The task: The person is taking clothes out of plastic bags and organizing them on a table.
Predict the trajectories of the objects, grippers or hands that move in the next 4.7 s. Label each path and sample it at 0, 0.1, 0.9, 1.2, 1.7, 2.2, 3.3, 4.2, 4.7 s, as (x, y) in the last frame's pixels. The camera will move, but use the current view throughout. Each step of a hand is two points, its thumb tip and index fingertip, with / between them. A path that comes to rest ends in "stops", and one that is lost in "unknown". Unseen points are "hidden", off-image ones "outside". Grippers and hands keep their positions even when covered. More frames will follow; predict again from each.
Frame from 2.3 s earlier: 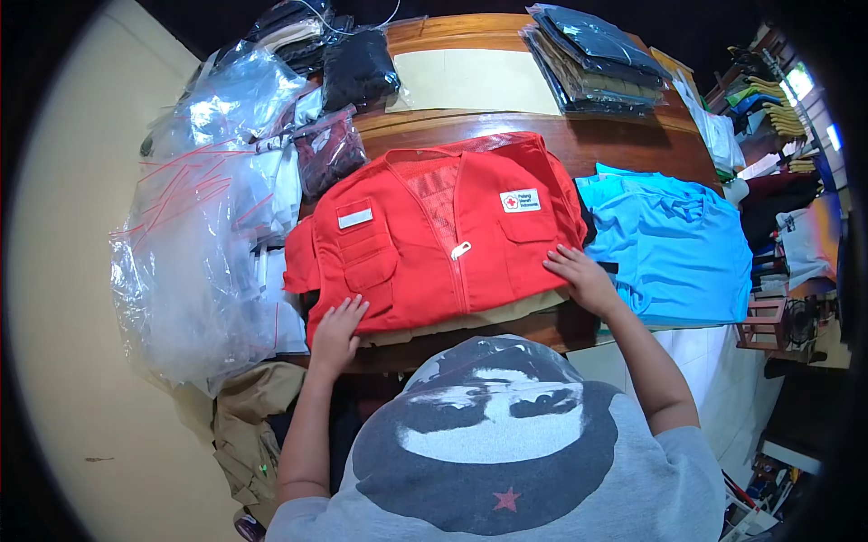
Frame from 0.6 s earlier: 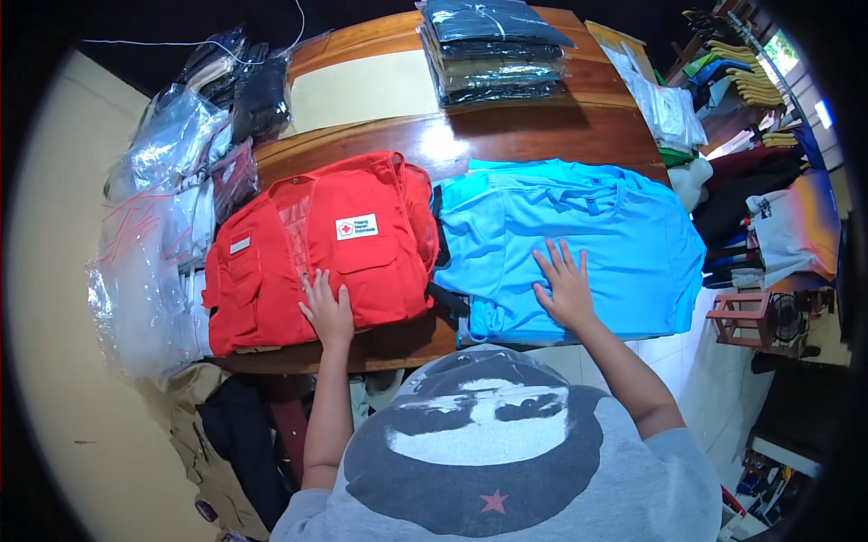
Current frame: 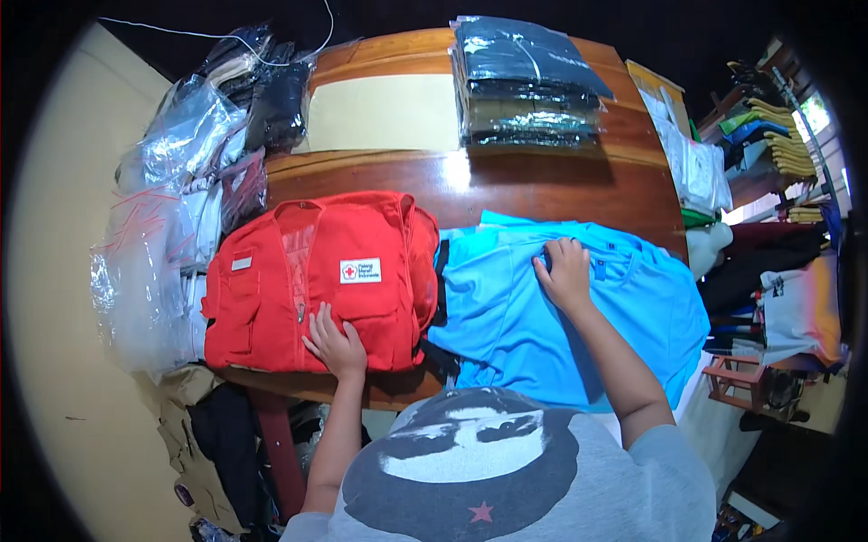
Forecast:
black printed shirt in clear zip bag: (526, 56) (526, 56) (522, 55) (525, 58) (540, 84) (522, 263) (401, 290) stops
left hand: (345, 325)/(327, 307) (346, 329)/(327, 310) (350, 330)/(327, 310) (349, 327)/(328, 309) (350, 320)/(326, 302) (473, 324)/(495, 317) (431, 331)/(438, 325) (490, 342)/(482, 346) (493, 344)/(487, 347)
right hand: (537, 262)/(548, 250) (535, 245)/(546, 239) (526, 81)/(517, 57) (533, 77)/(524, 66) (554, 122)/(542, 106) (506, 339)/(499, 313) (530, 307)/(522, 313) (491, 352)/(492, 355) (493, 349)/(489, 353)

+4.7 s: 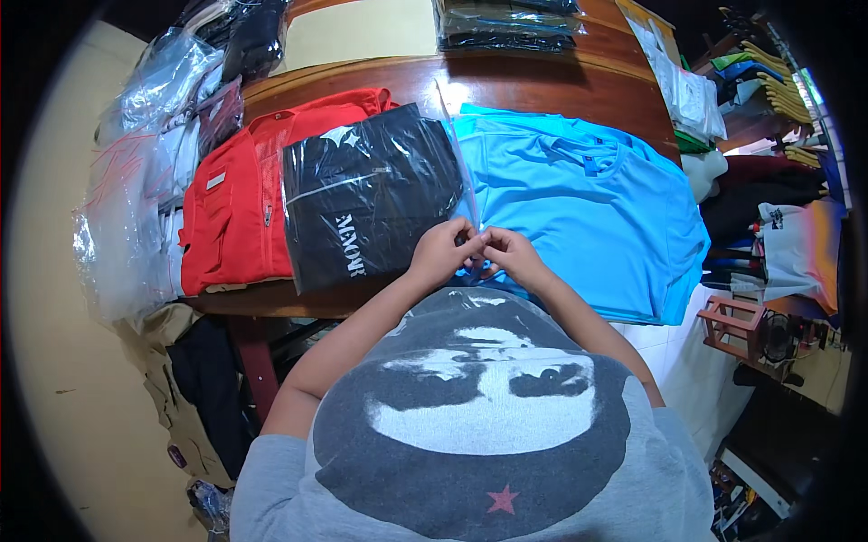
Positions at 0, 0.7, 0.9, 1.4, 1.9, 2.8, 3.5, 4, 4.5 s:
left hand: (479, 239)/(473, 244) (474, 242)/(471, 243) (474, 241)/(471, 242) (474, 241)/(469, 242) (473, 242)/(471, 244) (474, 239)/(468, 240) (467, 224)/(468, 236) (467, 223)/(468, 235) unknown
right hand: (479, 244)/(475, 250) (479, 242)/(480, 249) (480, 242)/(481, 248) (480, 242)/(484, 248) (478, 246)/(483, 249) (477, 235)/(480, 241) (480, 225)/(476, 241) stops

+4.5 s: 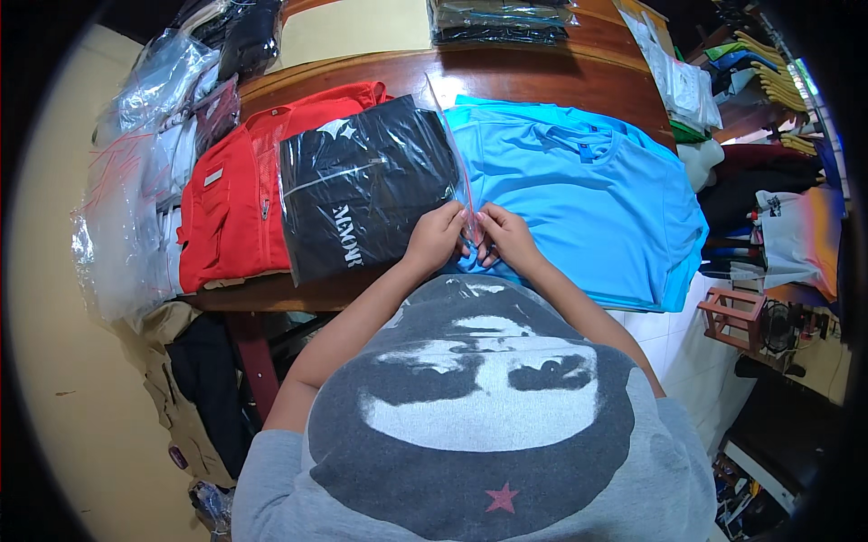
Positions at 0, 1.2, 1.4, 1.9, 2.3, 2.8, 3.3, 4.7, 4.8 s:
right hand: (480, 214)/(476, 229) (472, 204)/(476, 221) (474, 205)/(478, 222) (474, 205)/(478, 222) (474, 205)/(478, 221) (467, 202)/(473, 215) (473, 194)/(478, 203) (480, 179)/(484, 195) (479, 179)/(483, 195)

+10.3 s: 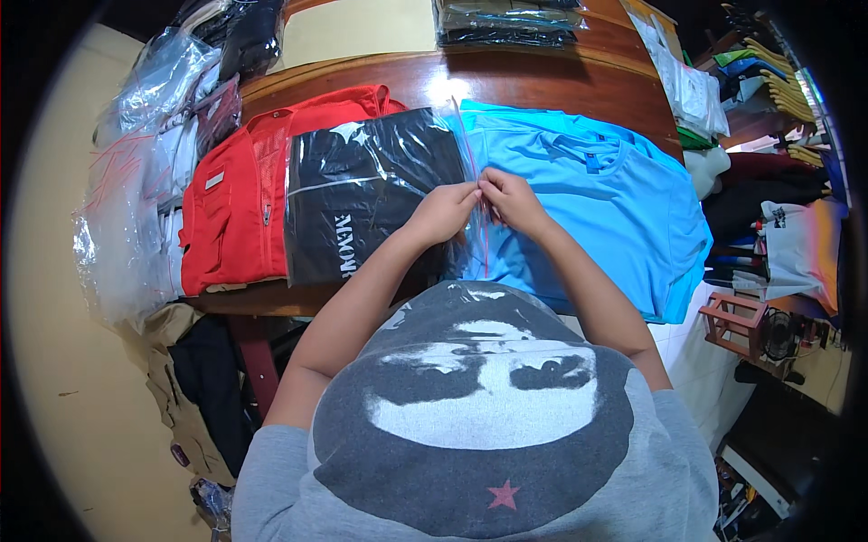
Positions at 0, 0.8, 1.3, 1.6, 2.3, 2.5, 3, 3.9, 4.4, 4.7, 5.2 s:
left hand: (478, 191)/(478, 205) (476, 191)/(469, 191) (474, 191)/(468, 191) (476, 186)/(470, 191) (474, 187)/(470, 193) (476, 185)/(470, 190) (475, 181)/(468, 189) (476, 178)/(467, 186) (488, 173)/(471, 175) (480, 167)/(469, 166) (478, 170)/(471, 176)

